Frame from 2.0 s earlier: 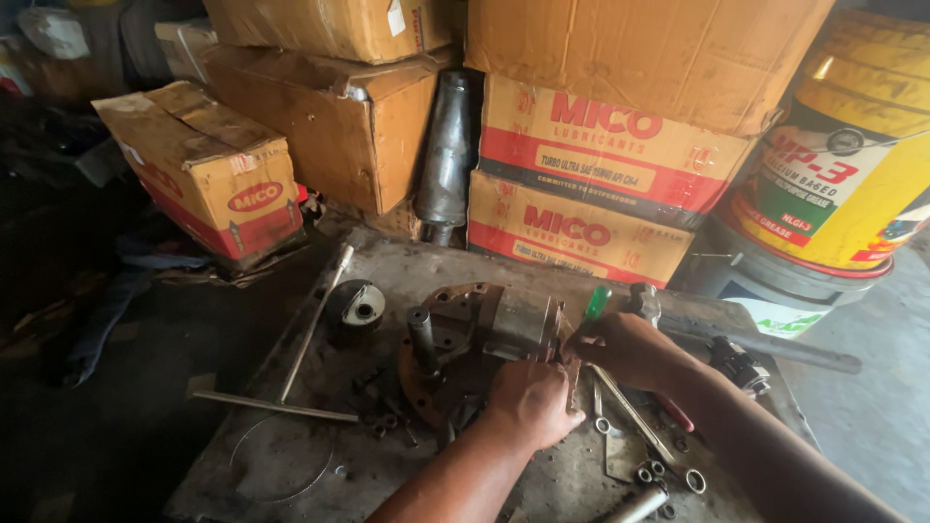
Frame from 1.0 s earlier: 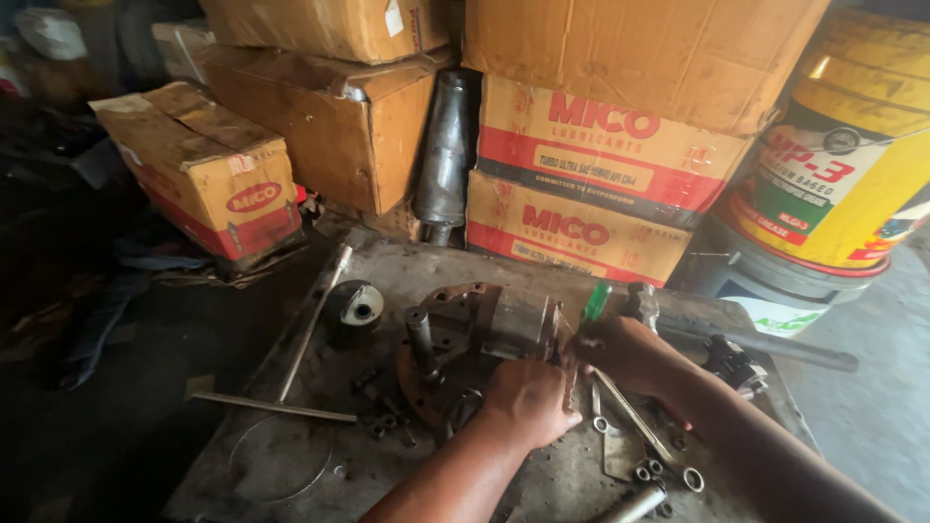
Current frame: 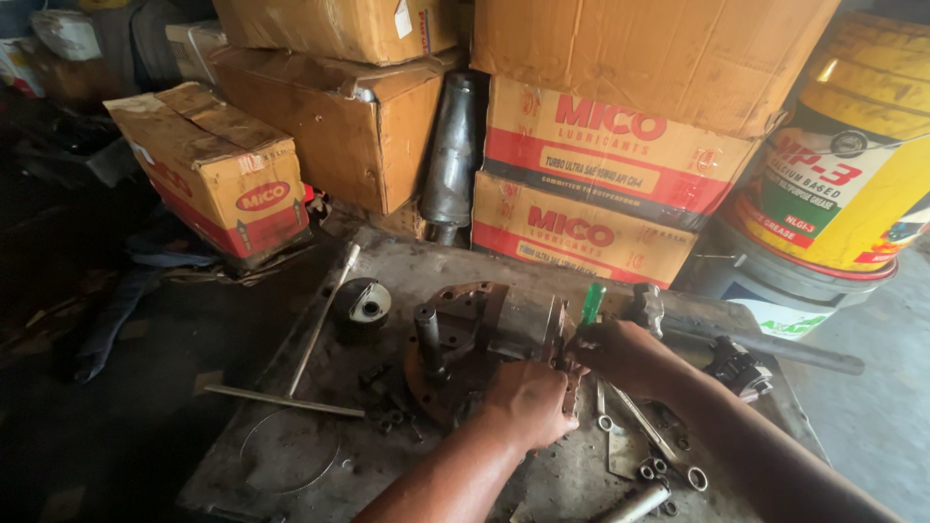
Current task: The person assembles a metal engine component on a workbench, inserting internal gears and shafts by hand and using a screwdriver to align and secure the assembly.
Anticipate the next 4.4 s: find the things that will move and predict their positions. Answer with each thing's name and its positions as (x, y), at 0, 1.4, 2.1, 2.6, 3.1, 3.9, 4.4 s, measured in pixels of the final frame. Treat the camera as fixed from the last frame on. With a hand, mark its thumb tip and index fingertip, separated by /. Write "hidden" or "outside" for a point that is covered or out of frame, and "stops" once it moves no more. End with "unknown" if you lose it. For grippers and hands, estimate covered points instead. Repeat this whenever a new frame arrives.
green-handled screwdriver: (587, 320) (591, 335) (589, 336) (594, 334) (596, 338) (593, 349) (590, 352)
left hand: (572, 422)/(553, 398) (550, 414)/(552, 383) (550, 413)/(550, 383) (565, 419)/(556, 385) (568, 427)/(554, 380) (561, 428)/(556, 376) (561, 428)/(558, 390)
right hand: (579, 350)/(577, 352) (574, 367)/(565, 361) (572, 369)/(566, 369) (582, 365)/(574, 365) (584, 377)/(573, 379) (583, 381)/(574, 383) (576, 380)/(567, 378)

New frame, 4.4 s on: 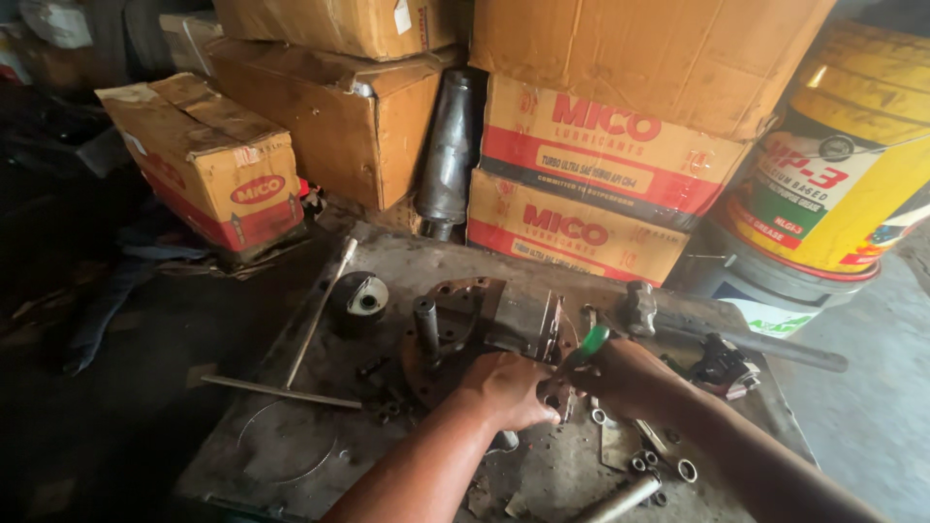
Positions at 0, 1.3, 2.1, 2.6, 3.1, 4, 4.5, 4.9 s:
green-handled screwdriver: (586, 350) hidden hidden (691, 375) stops
grey cloth rag: (503, 440) (504, 443) (508, 418) (536, 424) (497, 434) (510, 445) stops
dark flat metal scraper: hidden hidden (629, 361) (606, 352) (599, 330) (587, 334) (577, 342) (575, 343)
left hand: (557, 425)/(553, 387) (553, 423)/(552, 386) (535, 391)/(520, 385) (569, 396)/(557, 377) (510, 394)/(483, 372) (543, 410)/(523, 393) stops
right hand: (571, 377)/(563, 375) (642, 381)/(646, 389) (619, 384)/(609, 386) (597, 370)/(580, 369) (589, 345)/(594, 339) (583, 355)/(585, 345) (582, 357)/(573, 345) (577, 353)/(575, 343)

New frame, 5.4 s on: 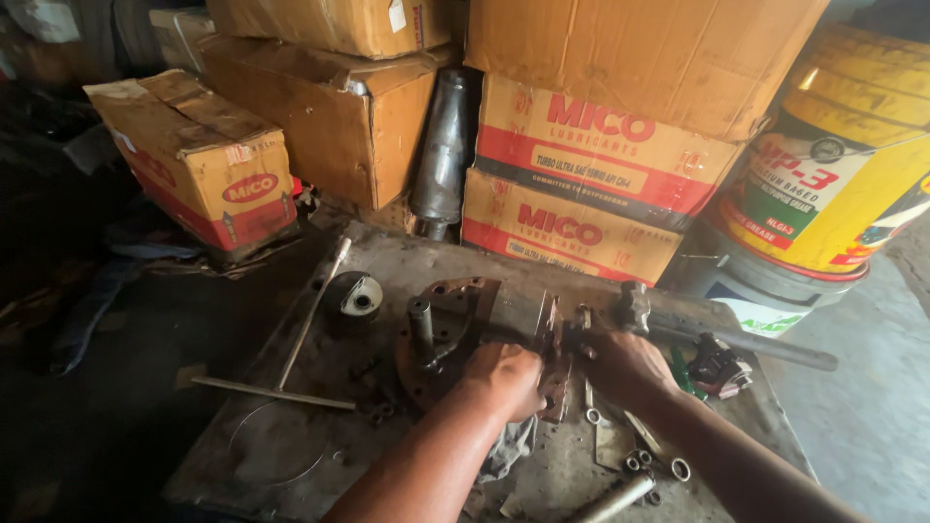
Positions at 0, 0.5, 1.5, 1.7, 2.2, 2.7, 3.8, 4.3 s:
dark flat metal scraper: (573, 340) (590, 348) (579, 357) stops
right hand: (577, 353)/(567, 347) (603, 376)/(572, 349) (570, 370)/(567, 362) stops

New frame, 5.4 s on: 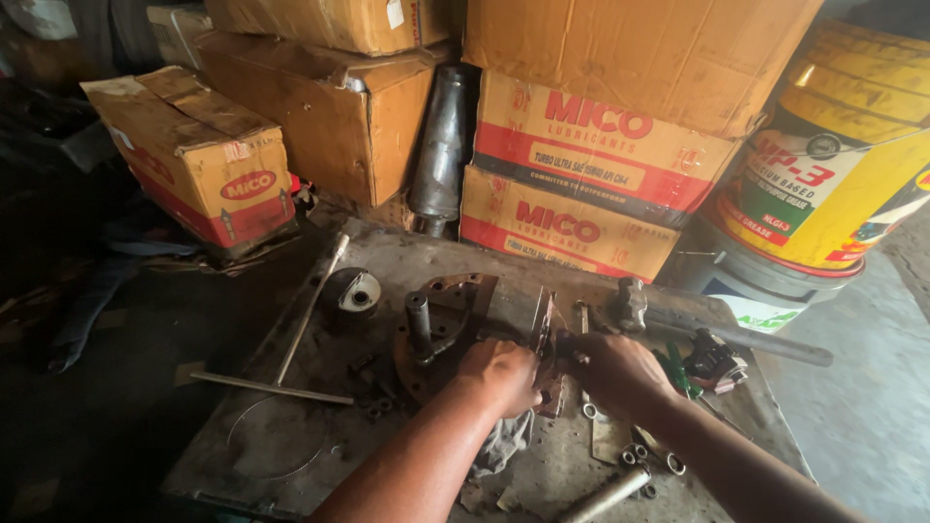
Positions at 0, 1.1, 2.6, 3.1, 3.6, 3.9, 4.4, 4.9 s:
dark flat metal scraper: (568, 352) (575, 374) (556, 353) (564, 371) (563, 350) (555, 354) (558, 367) (560, 351)
left hand: (536, 400)/(522, 380) (529, 400)/(523, 386) (540, 392)/(529, 377) (537, 398)/(528, 378) (551, 388)/(534, 361) (552, 396)/(540, 371) (540, 409)/(529, 381) (537, 409)/(523, 388)
right hand: (560, 365)/(556, 353) (569, 384)/(575, 388) (560, 365)/(557, 362) (562, 385)/(556, 374) (559, 369)/(563, 357) (555, 360)/(548, 359) (551, 386)/(544, 372) (562, 372)/(562, 359)

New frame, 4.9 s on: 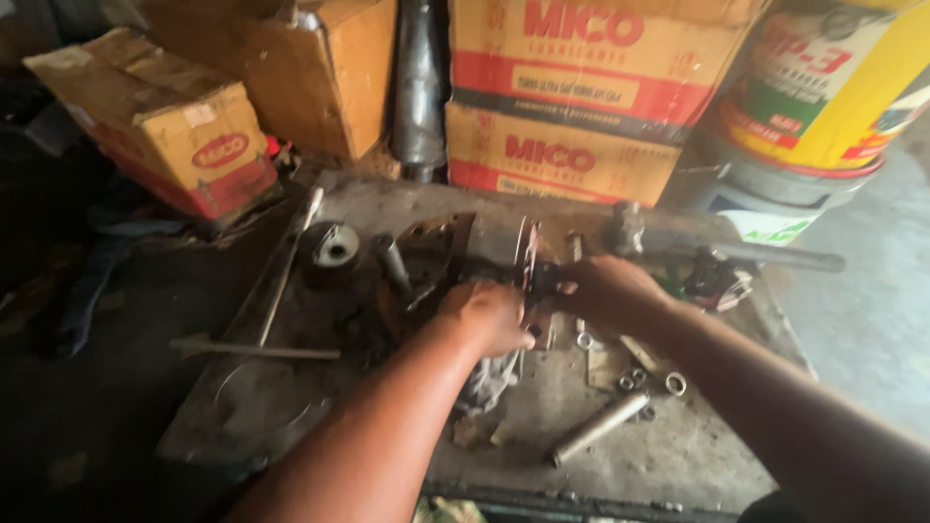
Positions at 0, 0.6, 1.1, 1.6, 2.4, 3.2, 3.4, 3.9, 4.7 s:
dark flat metal scraper: (548, 286) (561, 309) (560, 311) (557, 311) (551, 314) (531, 317) (524, 316) (516, 319) (524, 311)
left hand: (527, 346)/(514, 326) (520, 349)/(500, 330) (529, 349)/(500, 324) (530, 353)/(497, 320) (522, 358)/(502, 316) (505, 363)/(480, 324) (498, 361)/(488, 332) (494, 345)/(486, 327) (495, 342)/(480, 324)
right hand: (550, 307)/(552, 294) (554, 316)/(550, 315) (554, 323)/(554, 321) (549, 315)/(550, 317) (554, 325)/(548, 321) (522, 332)/(520, 324) (521, 339)/(521, 319) (515, 335)/(513, 327) (531, 320)/(520, 316)

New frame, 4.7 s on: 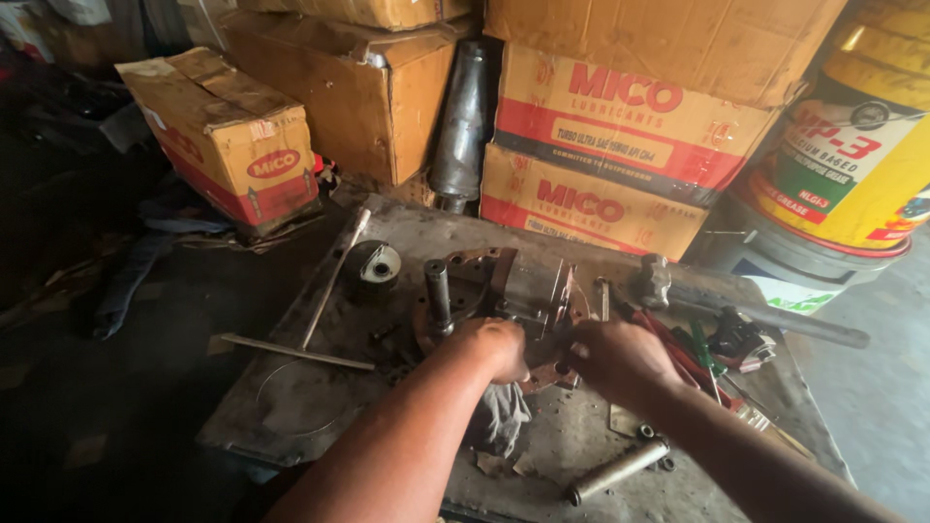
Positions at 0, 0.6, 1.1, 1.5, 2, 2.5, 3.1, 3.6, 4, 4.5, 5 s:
dark flat metal scraper: (554, 346) (559, 336) (574, 338) (571, 362) (565, 354) (559, 362) (607, 319) (598, 345) (593, 323) (592, 332) (600, 335)
left hand: (520, 372)/(505, 354) (521, 373)/(504, 352) (516, 374)/(503, 357) (519, 372)/(505, 352) (514, 372)/(504, 354) (514, 375)/(505, 358) (547, 376)/(550, 367) unknown
right hand: (560, 354)/(548, 349) (568, 343)/(566, 337) (585, 354)/(579, 352) (573, 373)/(569, 370) (558, 374)/(562, 368) (558, 375)/(550, 362) (604, 326)/(601, 322) (604, 370)/(578, 358) (583, 338)/(581, 328) (585, 348)/(582, 342) (595, 347)/(587, 340)

